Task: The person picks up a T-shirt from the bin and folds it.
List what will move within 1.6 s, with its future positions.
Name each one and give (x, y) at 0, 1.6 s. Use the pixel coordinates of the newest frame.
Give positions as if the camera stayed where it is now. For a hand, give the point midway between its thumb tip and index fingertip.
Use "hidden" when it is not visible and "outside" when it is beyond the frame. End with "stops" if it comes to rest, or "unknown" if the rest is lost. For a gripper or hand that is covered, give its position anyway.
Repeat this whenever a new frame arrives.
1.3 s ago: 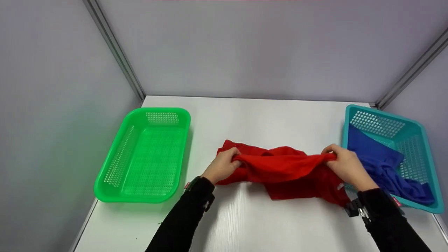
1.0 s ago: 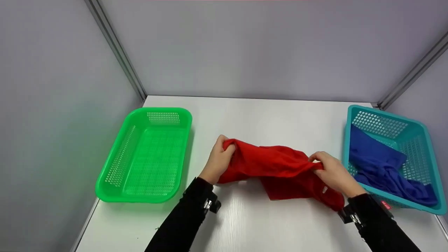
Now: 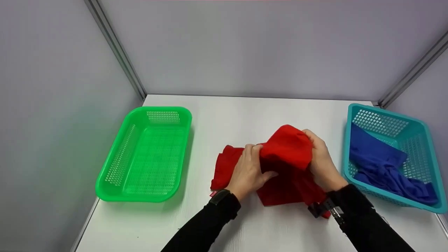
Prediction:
red T-shirt: (279, 167) (292, 162)
left hand: (270, 159) (254, 142)

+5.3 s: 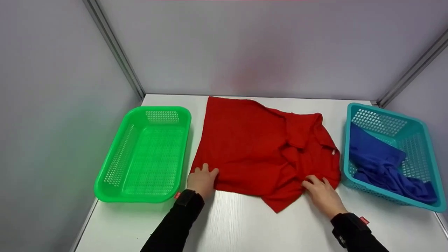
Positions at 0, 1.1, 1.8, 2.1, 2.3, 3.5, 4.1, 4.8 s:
red T-shirt: hidden (261, 163) (260, 165) (261, 165) (261, 165) (258, 155) (259, 149) (260, 150)

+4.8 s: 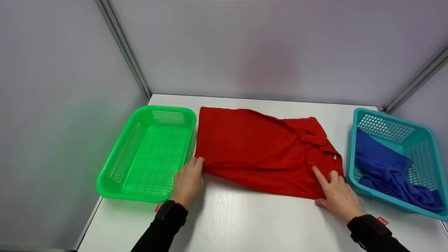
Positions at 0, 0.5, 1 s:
red T-shirt: (265, 153) (265, 153) (275, 150)
right hand: (315, 183) (328, 168) (374, 148)

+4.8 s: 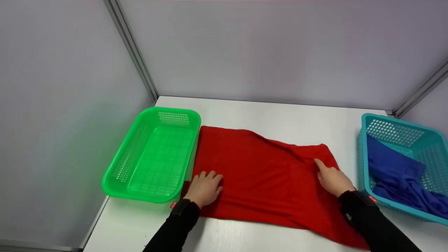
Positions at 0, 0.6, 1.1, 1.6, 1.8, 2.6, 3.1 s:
left hand: (221, 185) (222, 183) (222, 180) (212, 161) (211, 163) (207, 158) (205, 164)
right hand: (316, 167) (322, 160) (312, 145) (306, 183) (311, 184) (314, 188) (317, 185)

